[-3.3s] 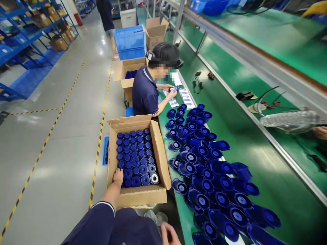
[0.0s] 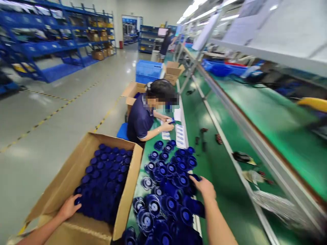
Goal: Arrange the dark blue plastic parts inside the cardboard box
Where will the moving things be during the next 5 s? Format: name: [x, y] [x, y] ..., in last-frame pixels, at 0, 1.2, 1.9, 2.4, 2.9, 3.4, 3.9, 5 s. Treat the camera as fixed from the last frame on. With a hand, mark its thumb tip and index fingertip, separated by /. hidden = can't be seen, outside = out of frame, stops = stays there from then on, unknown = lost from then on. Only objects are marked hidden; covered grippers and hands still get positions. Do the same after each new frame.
left hand: [78, 204]/[81, 198] [86, 179]/[87, 175] [93, 185]/[94, 180] [95, 184]/[95, 181] [96, 174]/[98, 170] [94, 171]/[95, 167] [91, 168]/[91, 165] [95, 160]/[95, 158]
right hand: [191, 175]/[197, 178] [101, 183]/[104, 182] [111, 184]/[113, 182] [113, 176]/[116, 172] [105, 173]/[109, 169] [105, 173]/[108, 170] [101, 170]/[105, 167] [98, 170]/[102, 168]

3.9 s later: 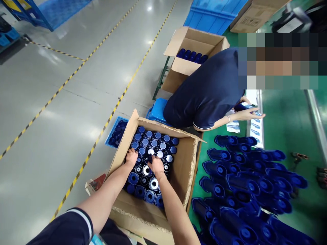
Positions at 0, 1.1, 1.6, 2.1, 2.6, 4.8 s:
left hand: [137, 156]/[135, 153] [140, 148]/[138, 144] [141, 148]/[140, 144] [147, 154]/[146, 150] [146, 153]/[145, 149] [61, 191]/[77, 195]
right hand: [150, 161]/[153, 157] [145, 160]/[148, 157] [144, 161]/[147, 159] [148, 162]/[152, 159] [143, 175]/[147, 169] [39, 230]/[48, 203]

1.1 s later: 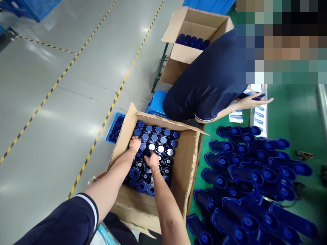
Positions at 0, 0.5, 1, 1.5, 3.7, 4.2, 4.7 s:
stack of dark blue plastic caps: hidden hidden hidden hidden [57, 214] [94, 131] hidden
left hand: [140, 144]/[138, 141] [142, 144]/[140, 140] [147, 150]/[147, 146] [147, 149]/[145, 145] [59, 194]/[77, 196] [94, 126]/[97, 129] unknown
right hand: [146, 156]/[150, 153] [145, 158]/[148, 155] [149, 158]/[154, 155] [145, 171]/[148, 166] [40, 235]/[45, 208] unknown

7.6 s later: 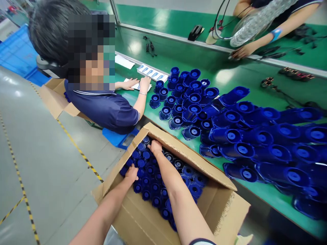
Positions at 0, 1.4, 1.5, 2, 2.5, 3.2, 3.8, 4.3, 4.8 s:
stack of dark blue plastic caps: hidden hidden hidden hidden hidden hidden hidden outside [99, 235]
small stack of dark blue plastic caps: hidden hidden hidden hidden hidden hidden hidden [149, 185] [104, 243]
left hand: [138, 175]/[136, 170] [128, 171]/[126, 169] [128, 171]/[126, 167] [133, 167]/[132, 160] [133, 167]/[132, 162] [138, 160]/[138, 153] [139, 165]/[137, 161] outside [103, 224]/[106, 224]
right hand: [148, 145]/[151, 143] [139, 139]/[142, 137] [139, 138]/[142, 137] [134, 151]/[134, 146] [135, 149]/[136, 146] [140, 165]/[142, 160] [138, 161]/[141, 159] [144, 186]/[148, 179] [102, 232]/[106, 231]

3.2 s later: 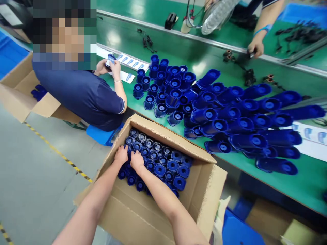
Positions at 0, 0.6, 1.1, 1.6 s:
stack of dark blue plastic caps: hidden hidden outside [95, 240]
small stack of dark blue plastic caps: hidden hidden [141, 175] outside
left hand: [129, 154]/[128, 147] [129, 159]/[127, 155] outside [98, 227]/[102, 226]
right hand: [130, 159]/[133, 153] [128, 155]/[131, 152] [135, 177]/[139, 170] [97, 236]/[102, 233]

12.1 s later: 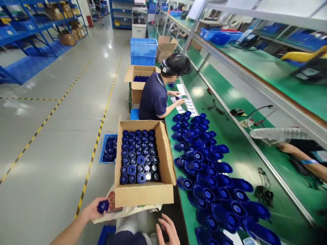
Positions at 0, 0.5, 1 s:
left hand: [111, 198]/[110, 200] [102, 152]/[102, 153] [144, 148]/[143, 148]
right hand: [155, 219]/[154, 214] [139, 175]/[133, 167] [138, 170]/[134, 168]

